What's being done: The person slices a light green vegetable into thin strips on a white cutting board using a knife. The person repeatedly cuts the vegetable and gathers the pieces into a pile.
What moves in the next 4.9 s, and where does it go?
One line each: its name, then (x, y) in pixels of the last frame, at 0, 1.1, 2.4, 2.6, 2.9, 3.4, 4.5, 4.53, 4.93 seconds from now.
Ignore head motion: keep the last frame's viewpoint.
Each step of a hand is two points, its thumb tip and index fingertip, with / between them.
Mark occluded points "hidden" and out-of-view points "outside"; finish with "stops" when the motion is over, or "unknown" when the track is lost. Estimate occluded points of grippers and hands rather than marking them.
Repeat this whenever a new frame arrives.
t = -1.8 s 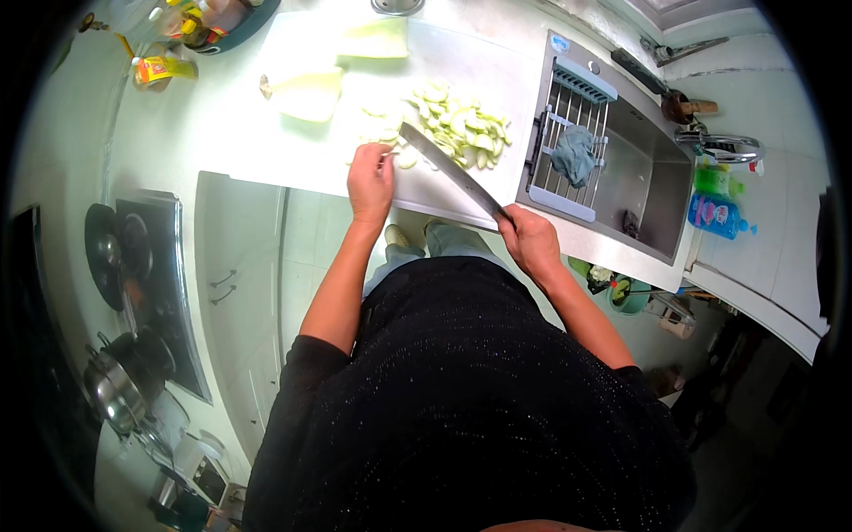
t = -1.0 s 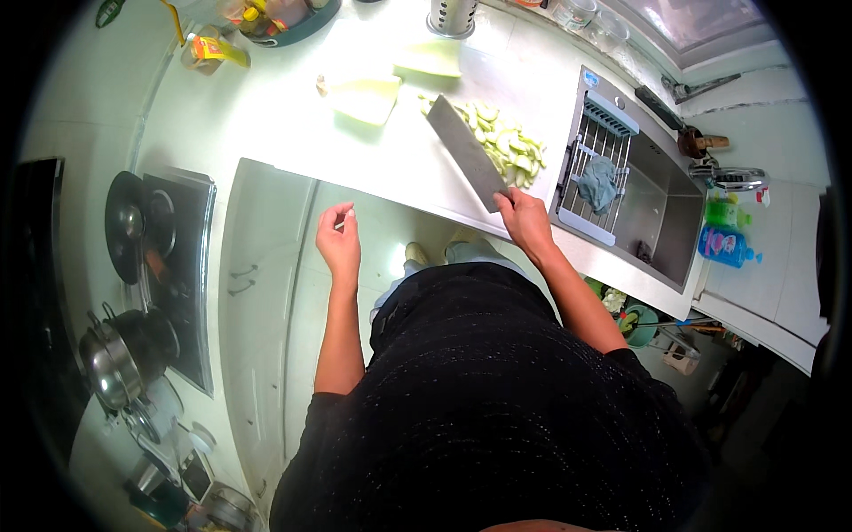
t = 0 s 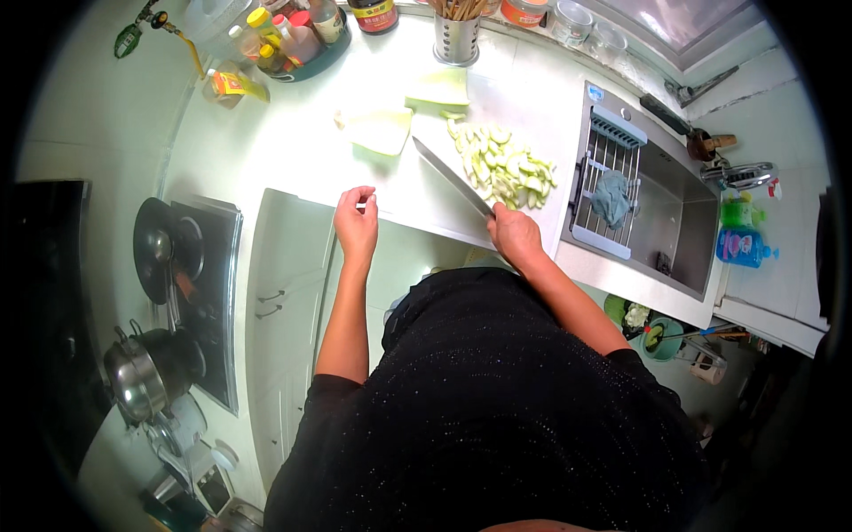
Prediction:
steel kitchen cleaver: (457, 182) (448, 177) (424, 176) (420, 172) (420, 173) (419, 174) (399, 162) (400, 162) (408, 175)
pale green gourd piece: (379, 130) (395, 163) (405, 164) (405, 165) (403, 167) (404, 167) (398, 175) (398, 178) (405, 182)
left hand: (370, 197)/(371, 190) (377, 179)/(385, 171) (389, 185)/(396, 173) (387, 185)/(394, 173) (383, 184)/(391, 170) (383, 181)/(391, 170) (377, 195)/(383, 186) (378, 196)/(384, 187) (391, 196)/(396, 187)
right hand: (489, 220)/(497, 219) (475, 225)/(479, 223) (460, 212)/(464, 205) (458, 210)/(462, 205) (456, 210)/(462, 206) (456, 210)/(463, 207) (431, 194)/(443, 191) (433, 193)/(444, 191) (449, 210)/(460, 208)

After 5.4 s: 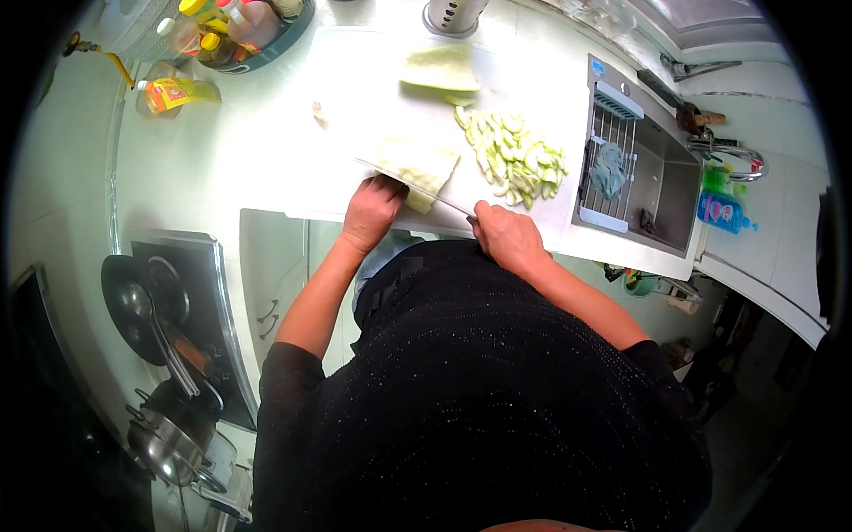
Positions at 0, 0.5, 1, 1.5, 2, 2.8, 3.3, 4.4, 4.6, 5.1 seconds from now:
steel kitchen cleaver: (423, 192) (403, 182) (443, 146) (485, 153) (477, 157) (459, 158) (476, 158) (470, 163) stops
pale green gourd piece: (413, 182) (409, 185) (413, 182) (424, 157) (431, 154) (426, 167) (417, 174) (431, 171) stops
pale green gourd strip: (423, 154) (423, 154) (423, 154) (427, 134) (433, 128) (415, 142) (390, 152) (372, 150) stops
left hand: (396, 202)/(402, 190) (392, 204)/(397, 195) (399, 198)/(403, 190) (431, 185)/(422, 162) (423, 181)/(411, 126) (425, 188)/(399, 145) (383, 146)/(376, 141) (436, 188)/(434, 158) (430, 184)/(432, 160) (428, 176)/(432, 152)
right hand: (476, 223)/(486, 221) (452, 212)/(457, 206) (485, 202)/(497, 203) (510, 208)/(520, 213) (496, 210)/(505, 212) (486, 207)/(496, 207) (499, 211)/(507, 213) (497, 219)/(506, 221) (500, 220)/(507, 222) (505, 221)/(512, 223)

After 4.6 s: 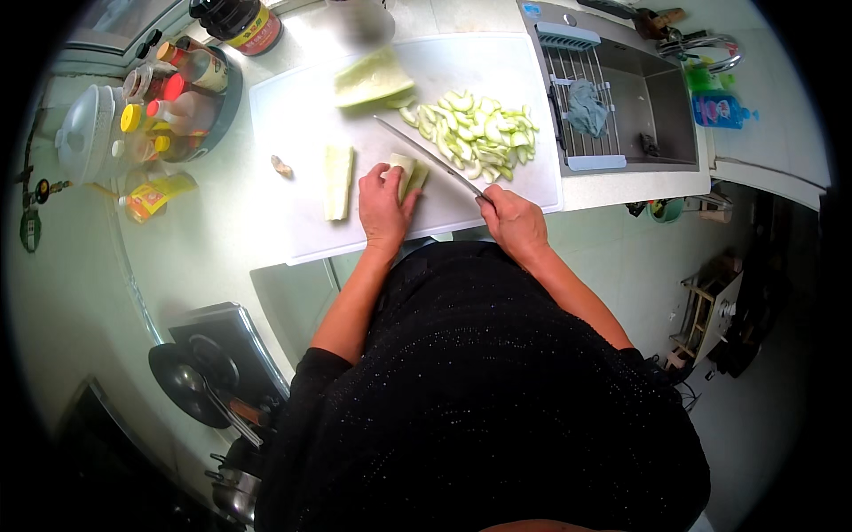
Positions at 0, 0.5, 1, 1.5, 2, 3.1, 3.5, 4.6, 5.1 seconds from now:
steel kitchen cleaver: (434, 160) (439, 161) (430, 169) (429, 172) (435, 176) (416, 168) (421, 169) (419, 163) (420, 174)
pale green gourd piece: (406, 178) (406, 180) (407, 181) (411, 190) (414, 191) stops

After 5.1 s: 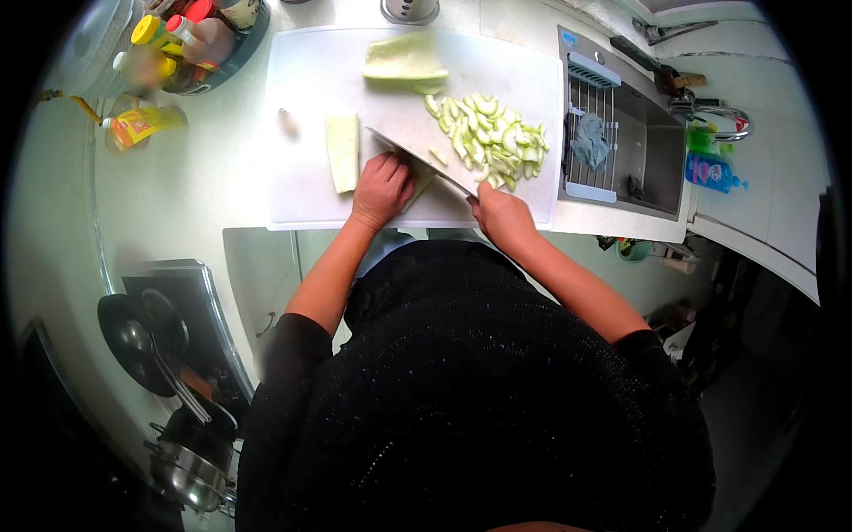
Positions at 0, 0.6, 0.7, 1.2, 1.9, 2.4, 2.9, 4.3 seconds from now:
steel kitchen cleaver: (426, 164) (434, 170) (427, 166) (429, 167) (426, 170) (425, 157) (411, 168) (443, 156)
pale green gourd piece: (418, 181) (418, 180) (418, 181) (416, 181) (415, 182) (415, 179) (412, 189) (436, 168)
left hand: (408, 182)/(408, 167) (408, 178)/(408, 167) (408, 179)/(407, 169) (406, 181)/(404, 168) (407, 184)/(404, 171) (407, 185)/(403, 170) (407, 190)/(399, 171) (425, 183)/(428, 157)

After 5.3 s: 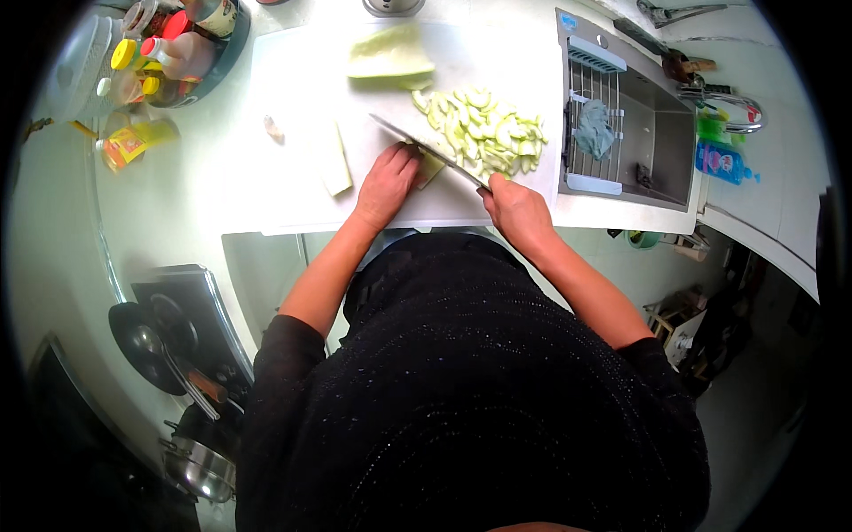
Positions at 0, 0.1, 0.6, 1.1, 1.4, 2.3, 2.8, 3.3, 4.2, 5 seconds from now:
steel kitchen cleaver: (434, 153) (425, 147) (433, 151) (424, 133) (428, 152) (414, 151) (422, 157) (413, 140) (415, 152) (415, 159)
left hand: (419, 178)/(418, 160) (420, 178)/(419, 160) (419, 178)/(419, 158) (417, 178)/(416, 158) (418, 179)/(416, 161) (415, 180)/(413, 164) (414, 182)/(411, 164) (414, 182)/(411, 165) (397, 178)/(402, 167) (392, 178)/(397, 169)
right hand: (482, 195)/(496, 194) (469, 189)/(484, 188) (483, 191)/(498, 191) (464, 179)/(478, 180) (475, 195)/(489, 193) (462, 191)/(475, 191) (474, 197)/(488, 194) (456, 181)/(472, 181) (465, 191)/(482, 191) (464, 197)/(481, 195)

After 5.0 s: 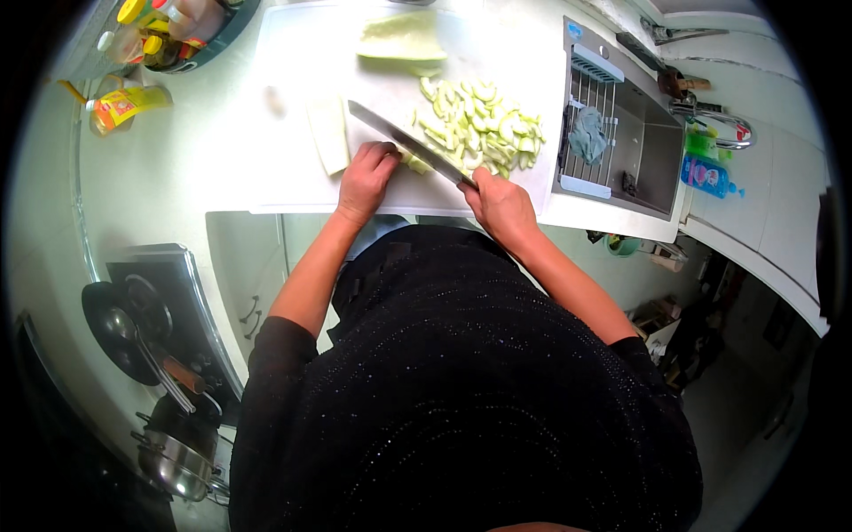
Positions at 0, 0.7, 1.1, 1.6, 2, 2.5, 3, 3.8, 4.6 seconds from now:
steel kitchen cleaver: (417, 146) (451, 124) (439, 137) (420, 159) (415, 146) (420, 142) (425, 149) (428, 123) (415, 145)
left hand: (391, 165)/(396, 156) (423, 165)/(431, 153) (395, 156)/(403, 149) (392, 169)/(399, 161) (391, 167)/(397, 159) (405, 169)/(413, 159) (411, 177)/(416, 169) (416, 160)/(422, 152) (392, 161)/(399, 152)
right hand: (463, 188)/(481, 187) (491, 176)/(509, 179) (486, 189)/(503, 192) (473, 203)/(484, 198) (459, 186)/(475, 186) (462, 185)/(479, 184) (468, 192)/(484, 191) (465, 172)/(479, 173) (458, 190)/(473, 192)

